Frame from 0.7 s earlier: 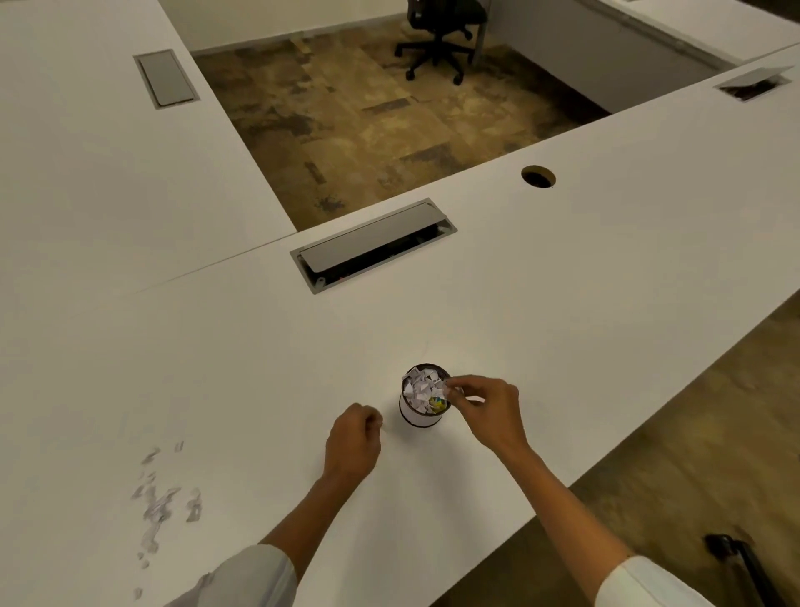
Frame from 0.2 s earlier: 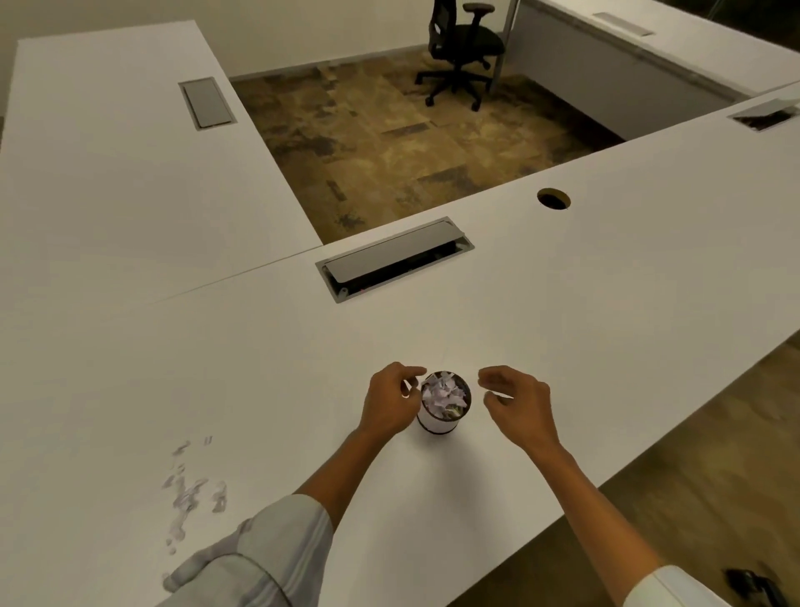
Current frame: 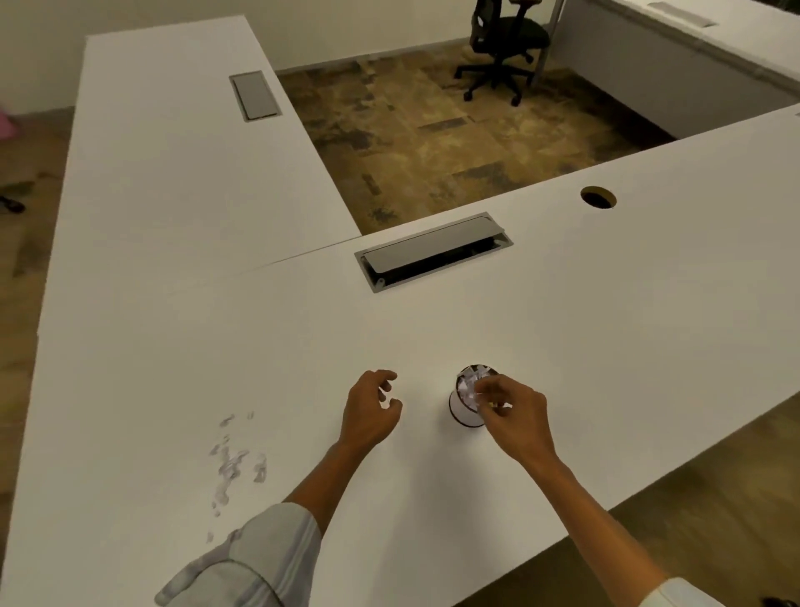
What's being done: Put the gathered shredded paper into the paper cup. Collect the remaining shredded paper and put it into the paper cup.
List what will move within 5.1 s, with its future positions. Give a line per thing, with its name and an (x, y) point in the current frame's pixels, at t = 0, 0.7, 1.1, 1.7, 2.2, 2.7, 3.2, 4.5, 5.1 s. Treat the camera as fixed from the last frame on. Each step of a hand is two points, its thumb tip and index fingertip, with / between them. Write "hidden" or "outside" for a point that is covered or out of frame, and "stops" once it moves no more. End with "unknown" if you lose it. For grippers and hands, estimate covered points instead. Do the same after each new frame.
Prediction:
bunch of shredded white paper: (230, 468) (230, 468) (224, 466) (212, 495) (262, 498) (457, 382) (479, 389) stops
left hand: (395, 403)/(396, 379) (225, 542)/(187, 534) (182, 495)/(178, 480) (173, 490)/(185, 479) (178, 515)/(190, 514) (262, 460)/(273, 464) (298, 445)/(308, 448) (270, 462)/(278, 468) (244, 537)/(203, 503)
right hand: (482, 401)/(476, 392) (290, 526)/(293, 461) (247, 455)/(249, 419) (205, 508)/(204, 461) (269, 490)/(260, 491) (460, 392)/(444, 380) (522, 376)/(499, 356) (499, 427)/(490, 419) (309, 532)/(334, 474)

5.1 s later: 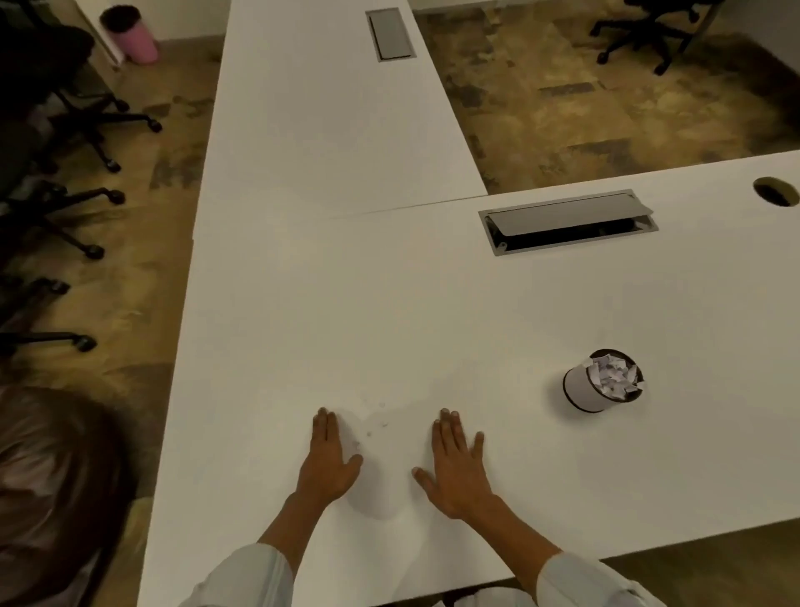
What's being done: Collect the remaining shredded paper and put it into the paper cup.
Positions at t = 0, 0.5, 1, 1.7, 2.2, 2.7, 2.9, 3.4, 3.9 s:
small pinch of paper scraps: (374, 428) (363, 429) (380, 445) (623, 371) hidden hidden hidden hidden hidden
left hand: (357, 453)/(323, 414) (308, 441)/(284, 400) (297, 452)/(281, 405) (424, 397)/(412, 378) (575, 389)/(562, 351) (627, 406)/(618, 362) (619, 406)/(617, 362) (613, 417)/(646, 366) (606, 408)/(583, 345)
right hand: (415, 465)/(440, 419) (352, 443)/(377, 385) (407, 473)/(390, 462) (618, 370)/(624, 370) (681, 369)/(673, 364) (654, 390)/(648, 376) (652, 377)/(653, 368) (646, 369)/(652, 367) (647, 371)/(645, 364)

